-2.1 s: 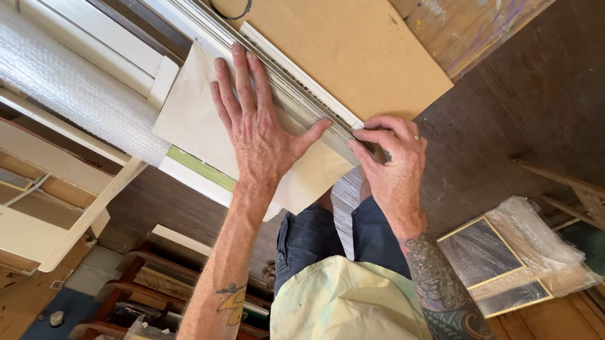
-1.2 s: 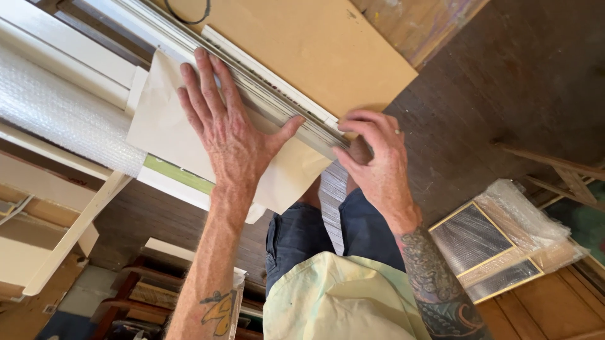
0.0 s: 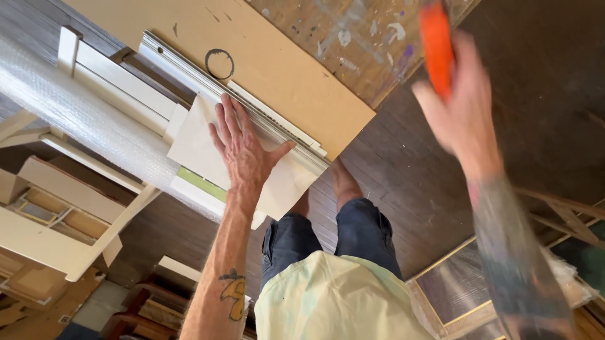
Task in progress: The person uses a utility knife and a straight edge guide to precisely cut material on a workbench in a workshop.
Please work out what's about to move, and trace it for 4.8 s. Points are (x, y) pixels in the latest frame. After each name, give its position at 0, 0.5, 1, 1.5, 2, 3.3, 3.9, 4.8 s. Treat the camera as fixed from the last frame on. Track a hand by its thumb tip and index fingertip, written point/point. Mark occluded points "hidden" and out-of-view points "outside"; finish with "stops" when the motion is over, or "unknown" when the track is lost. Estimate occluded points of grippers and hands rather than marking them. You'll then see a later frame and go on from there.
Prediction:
orange spring clamp: (437, 47) (350, 292) (350, 249) (314, 182) (313, 166) (311, 178) stops
right hand: (425, 88)/(434, 43) (339, 300)/(348, 285) (337, 258)/(337, 260) (305, 194)/(310, 204) (302, 176)/(308, 189) (320, 155)/(321, 150) outside (346, 177)/(338, 156)

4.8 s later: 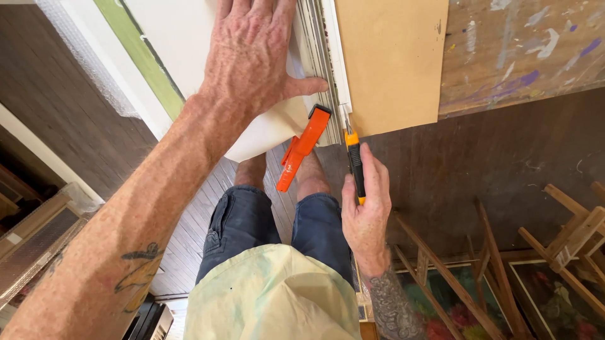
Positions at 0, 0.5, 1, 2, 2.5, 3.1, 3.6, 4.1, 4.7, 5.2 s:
black and orange utility knife: (355, 164) (352, 168) (351, 170) (351, 28) (336, 15) (337, 14) (332, 1) (523, 1) outside outside
left hand: (329, 90)/outside (324, 92)/outside (325, 91)/outside (322, 86)/outside (335, 69)/outside (335, 70)/outside (342, 44)/outside (324, 84)/outside (331, 90)/outside (335, 90)/outside
right hand: (352, 176)/(365, 148) (350, 180)/(359, 149) (348, 183)/(359, 150) (346, 53)/(365, 1) (335, 43)/outside (336, 40)/outside (328, 27)/outside (475, 23)/outside outside outside

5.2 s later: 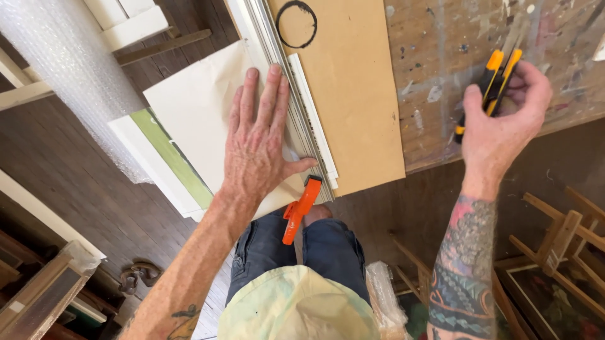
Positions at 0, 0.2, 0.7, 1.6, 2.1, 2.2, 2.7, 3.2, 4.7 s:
black and orange utility knife: (490, 90) (416, 66) (319, 4) (308, 116) (310, 116) (327, 128) (344, 221) (341, 219) (304, 120)
left hand: (319, 167)/(285, 79) (318, 166)/(284, 77) (317, 166)/(286, 76) (315, 153)/(283, 77) (316, 160)/(285, 78) (321, 170)/(284, 78) (314, 170)/(282, 79) (312, 169)/(283, 80) (311, 152)/(283, 77)
right hand: (475, 88)/(518, 64) (392, 63)/(422, 32) outside (298, 120)/(307, 83) (299, 120)/(307, 84) (315, 134)/(326, 99) (337, 223)/(345, 198) (333, 220)/(340, 195) (294, 122)/(304, 90)

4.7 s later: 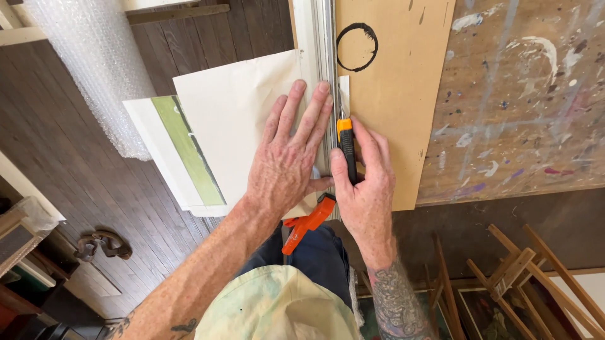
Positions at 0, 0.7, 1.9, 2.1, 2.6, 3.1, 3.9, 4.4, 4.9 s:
black and orange utility knife: (347, 149) (437, 20) (348, 141) (348, 141) (439, 58) (426, 23) (417, 23) (401, 101) (351, 142)
right hand: (338, 150)/(352, 119) (475, 17)/outside (340, 143)/(352, 116) (338, 143)/(352, 117) (451, 56)/(480, 21) (440, 21)/outside (426, 23)/outside (392, 96)/(417, 63) (340, 146)/(358, 114)

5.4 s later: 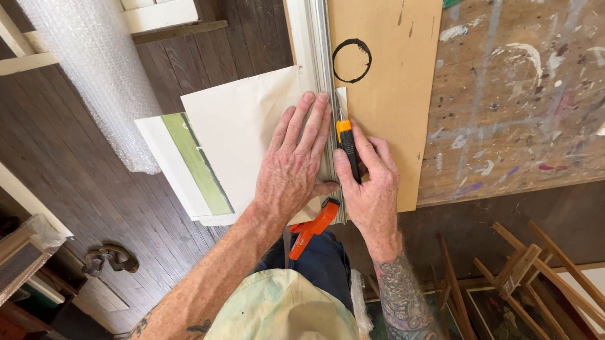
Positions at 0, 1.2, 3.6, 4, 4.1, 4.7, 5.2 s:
black and orange utility knife: (348, 150) (468, 120) stops
left hand: (337, 186)/(328, 107) (354, 193)/(339, 111) unknown
right hand: (340, 153)/(353, 124) (337, 106)/(343, 89) unknown

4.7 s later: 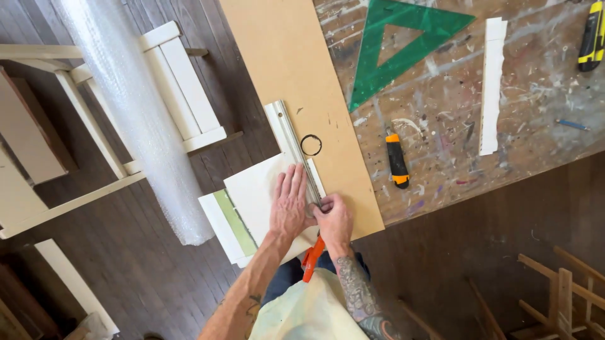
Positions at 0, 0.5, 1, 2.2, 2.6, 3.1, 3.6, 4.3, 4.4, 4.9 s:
orange spring clamp: outside outside outside (234, 143) (184, 205) (176, 226) (167, 249) (247, 149) (258, 152) (271, 171)
left hand: (315, 216)/(306, 171) (318, 218)/(311, 172) (320, 50)/(312, 29) (229, 158)/(232, 151) (197, 198)/(201, 209) unknown

